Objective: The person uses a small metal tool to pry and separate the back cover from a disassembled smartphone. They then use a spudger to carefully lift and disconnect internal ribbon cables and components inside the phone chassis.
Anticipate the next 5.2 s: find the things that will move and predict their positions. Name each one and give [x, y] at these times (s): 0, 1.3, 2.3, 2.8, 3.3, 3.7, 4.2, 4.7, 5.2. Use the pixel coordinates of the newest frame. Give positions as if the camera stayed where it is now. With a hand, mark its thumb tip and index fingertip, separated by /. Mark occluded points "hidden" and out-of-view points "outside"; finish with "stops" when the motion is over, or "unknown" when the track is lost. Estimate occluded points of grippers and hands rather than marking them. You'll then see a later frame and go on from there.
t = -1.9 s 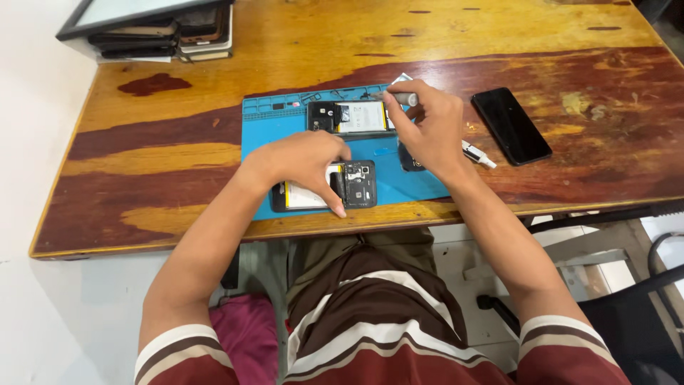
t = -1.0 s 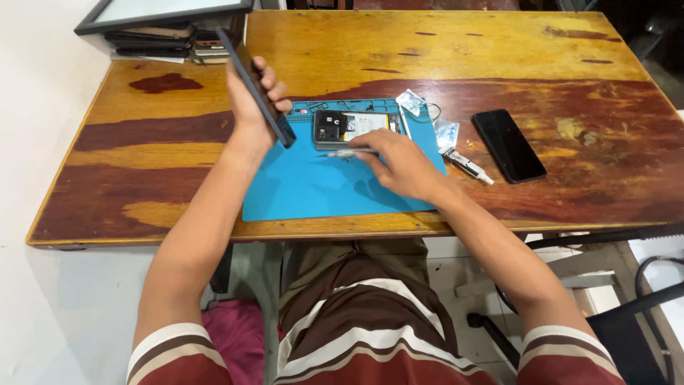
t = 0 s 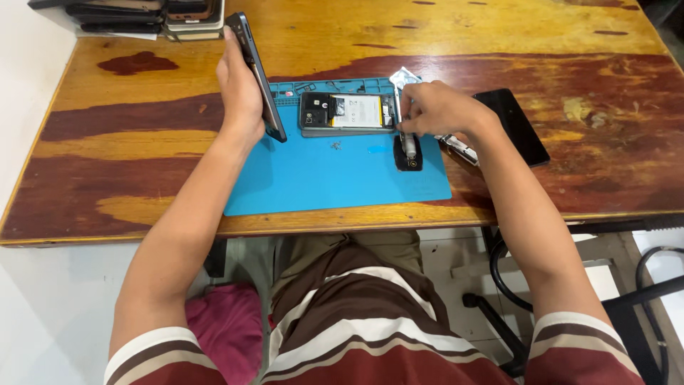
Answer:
black smartphone with exposed battery: [258, 77] [272, 81] [302, 66] [303, 79] [310, 85] stops
silver precision screwdriver: [407, 139] hidden hidden hidden [418, 118] stops
black pry card with yellow logos: [407, 155] [411, 152] [372, 94] [335, 48] [332, 64] [334, 64] [332, 71] stops
left hand: [228, 33]/[259, 55] [251, 31]/[272, 66] [274, 10]/[304, 62] [289, 20]/[313, 53] [295, 25]/[323, 58] [300, 35]/[327, 63] [292, 32]/[322, 66] [291, 31]/[316, 72] [294, 31]/[316, 70]
right hand: [403, 130]/[409, 115] [412, 173]/[404, 135] [365, 104]/[384, 57] [333, 48]/[334, 50] [330, 56]/[322, 55] [332, 55]/[323, 52] [329, 61]/[325, 61] [326, 64]/[324, 69] [326, 66]/[326, 71]

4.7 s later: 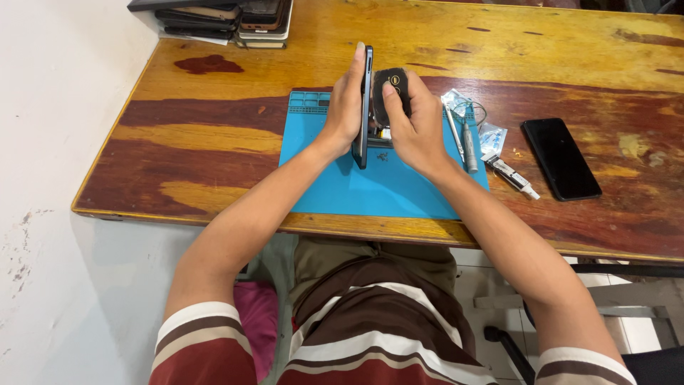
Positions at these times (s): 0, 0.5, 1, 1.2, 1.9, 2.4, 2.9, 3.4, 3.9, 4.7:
black smartphone with exposed battery: [364, 107] [366, 106] [366, 106] [368, 106] [374, 108] [376, 104] [376, 94] [372, 106] stops
black pry card with yellow logos: [391, 95] [393, 95] [394, 99] [397, 99] [406, 100] [407, 94] [416, 87] [405, 78] [399, 100] [406, 99]
left hand: [356, 52]/[371, 91] [358, 52]/[372, 89] [361, 55]/[373, 84] [366, 54]/[373, 83] [392, 73]/[381, 85] [376, 51]/[381, 81] [374, 52]/[378, 70] [365, 51]/[383, 81] [359, 49]/[382, 76] [365, 53]/[380, 84]
right hand: [385, 85]/[382, 89] [385, 87]/[384, 92] [382, 90]/[380, 95] [385, 88]/[384, 99] [387, 88]/[386, 99] [394, 82]/[394, 90] [406, 74]/[402, 80] [395, 86]/[402, 72] [383, 91]/[383, 86] [393, 82]/[388, 95]

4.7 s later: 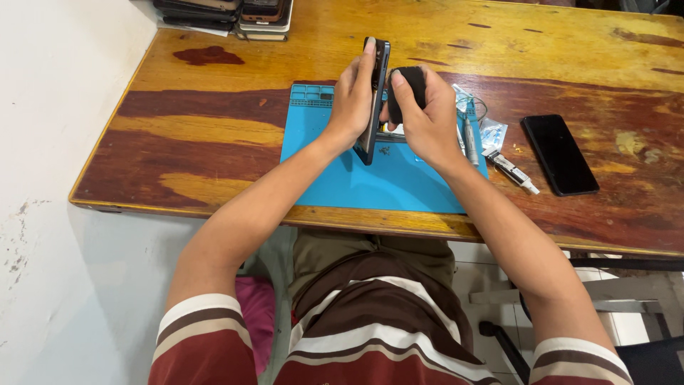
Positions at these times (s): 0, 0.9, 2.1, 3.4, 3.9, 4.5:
black smartphone with exposed battery: [375, 102] [374, 101] [381, 82] [378, 61] [369, 57] [363, 50]
black pry card with yellow logos: [407, 92] [410, 93] [420, 80] [393, 98] [387, 103] [382, 108]
left hand: [367, 45]/[382, 77] [374, 49]/[378, 75] [398, 61]/[376, 53] [372, 42]/[380, 44] [362, 36]/[375, 62] [354, 33]/[366, 55]
right hand: [395, 75]/[390, 88] [394, 77]/[395, 90] [410, 64]/[410, 77] [387, 83]/[386, 98] [378, 93]/[379, 104] [373, 97]/[372, 101]

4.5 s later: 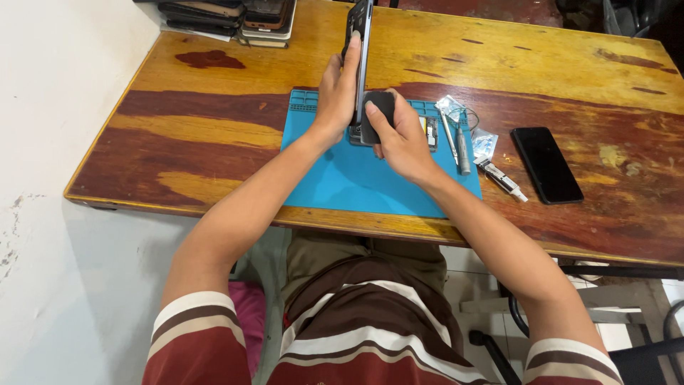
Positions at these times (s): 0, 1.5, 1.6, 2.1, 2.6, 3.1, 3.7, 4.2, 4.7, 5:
black smartphone with exposed battery: [360, 60] [364, 64] [364, 64] [358, 64] [356, 66] [350, 54] [337, 52] [331, 48] [330, 55] [331, 57]
black pry card with yellow logos: [377, 115] [377, 117] [379, 115] [383, 109] [382, 110] [378, 107] [370, 99] [388, 95] stops
left hand: [353, 44]/[363, 65] [360, 43]/[364, 75] [356, 43]/[370, 64] [347, 46]/[372, 80] [345, 44]/[358, 83] [325, 30]/[369, 45] [330, 35]/[352, 28] [331, 33]/[362, 23] [327, 46]/[362, 47] [326, 47]/[367, 50]
right hand: [369, 105]/[368, 109] [371, 107]/[372, 112] [371, 103]/[373, 110] [372, 101]/[377, 109] [371, 103]/[378, 108] [366, 108]/[381, 102] [382, 94]/[381, 75] [393, 86]/[384, 95] [389, 91]/[381, 106] [390, 90]/[383, 110]

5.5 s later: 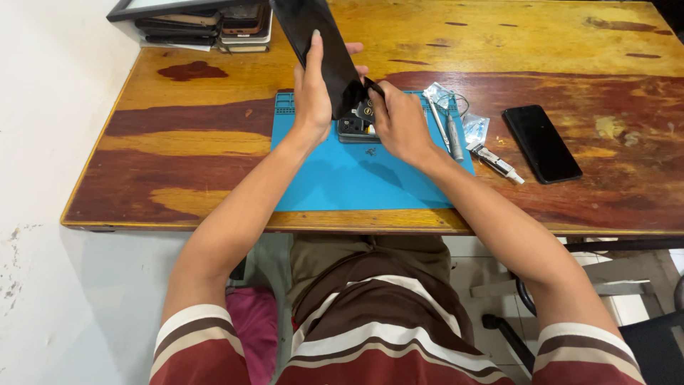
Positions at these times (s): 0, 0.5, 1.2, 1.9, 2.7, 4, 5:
black smartphone with exposed battery: [320, 51] [330, 56] [336, 64] [333, 64] [346, 68] [345, 61] [382, 83]
black pry card with yellow logos: [371, 98] [367, 97] [374, 96] [371, 86] [382, 86] [393, 89] [410, 64]
left hand: [314, 34]/[350, 44] [324, 35]/[361, 49] [350, 46]/[357, 52] [341, 39]/[355, 43] [367, 60]/[369, 60] [370, 79]/[366, 61] [368, 94]/[336, 31]
right hand: [372, 92]/[374, 101] [370, 91]/[374, 99] [364, 93]/[378, 98] [365, 87]/[377, 91] [376, 86]/[387, 91] [381, 81]/[388, 75] [399, 63]/[415, 73]

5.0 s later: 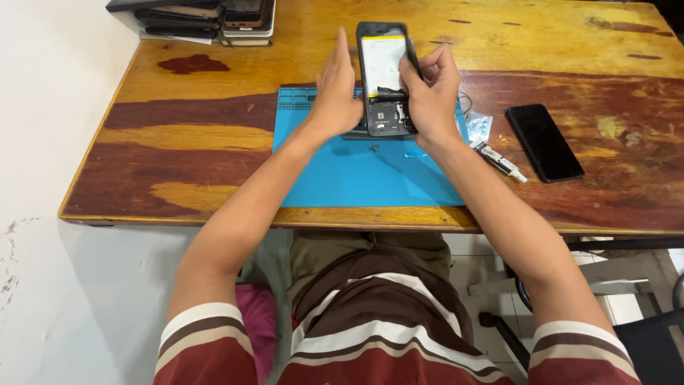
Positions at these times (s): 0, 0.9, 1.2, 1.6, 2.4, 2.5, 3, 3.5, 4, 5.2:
black smartphone with exposed battery: [386, 80] [328, 97] [328, 98] [328, 98] [323, 93] [323, 93] [323, 91] [318, 88] [312, 86] [306, 84]
black pry card with yellow logos: [415, 62] [355, 107] [357, 104] [359, 105] [349, 126] [349, 127] [349, 131] [348, 135] [344, 140] [339, 146]
left hand: [372, 91]/[341, 27] [309, 23]/[332, 66] [309, 27]/[328, 69] [309, 28]/[326, 70] [297, 29]/[324, 65] [299, 27]/[323, 65] [297, 28]/[322, 64] [291, 30]/[318, 63] [283, 30]/[310, 64] [271, 27]/[301, 65]
right hand: [404, 60]/[419, 71] [351, 105]/[365, 81] [351, 101]/[354, 96] [352, 101]/[356, 96] [343, 121]/[347, 122] [343, 121]/[344, 123] [341, 124]/[342, 127] [339, 130]/[343, 134] [336, 137]/[342, 141] [330, 145]/[339, 138]

